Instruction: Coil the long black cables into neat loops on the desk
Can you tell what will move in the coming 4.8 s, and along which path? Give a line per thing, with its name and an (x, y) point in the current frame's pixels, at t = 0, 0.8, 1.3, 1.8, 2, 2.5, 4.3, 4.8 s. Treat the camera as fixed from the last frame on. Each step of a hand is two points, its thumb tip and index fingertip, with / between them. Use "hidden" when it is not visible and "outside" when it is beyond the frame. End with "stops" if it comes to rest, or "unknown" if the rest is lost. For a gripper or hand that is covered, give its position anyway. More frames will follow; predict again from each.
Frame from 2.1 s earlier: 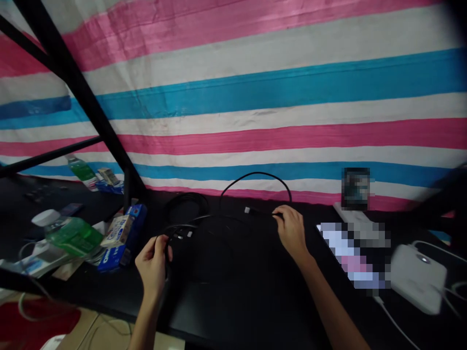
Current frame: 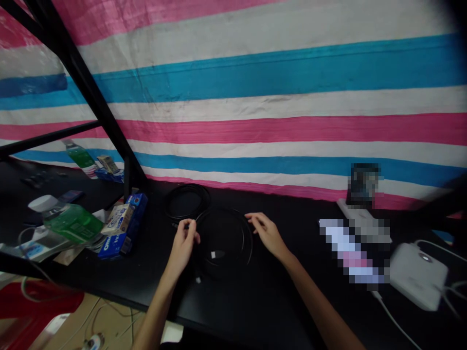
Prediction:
long black cable: (223, 243) (235, 247) (236, 251) (229, 245) (228, 243) (225, 245) (262, 264) (251, 259)
left hand: (197, 223)/(195, 226) (214, 236)/(209, 225) (215, 239)/(210, 230) (209, 232)/(201, 224) (208, 232)/(201, 225) (194, 230)/(192, 223) unknown
right hand: (251, 220)/(245, 218) (254, 231)/(251, 227) (253, 228)/(250, 220) (250, 224)/(251, 225) (252, 224)/(251, 222) (261, 225)/(255, 220) (327, 278)/(298, 247) (274, 280)/(264, 244)

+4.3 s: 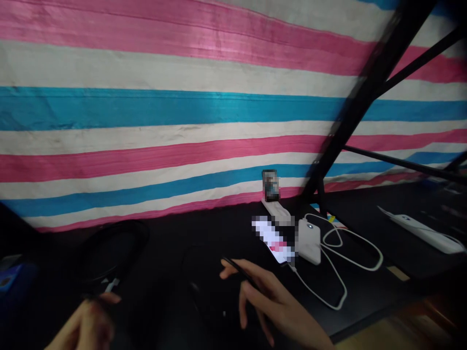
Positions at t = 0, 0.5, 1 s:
long black cable: (186, 301) (178, 300) (192, 293)
right hand: (239, 286)/(222, 263) (200, 313)/(193, 273) (216, 306)/(201, 265)

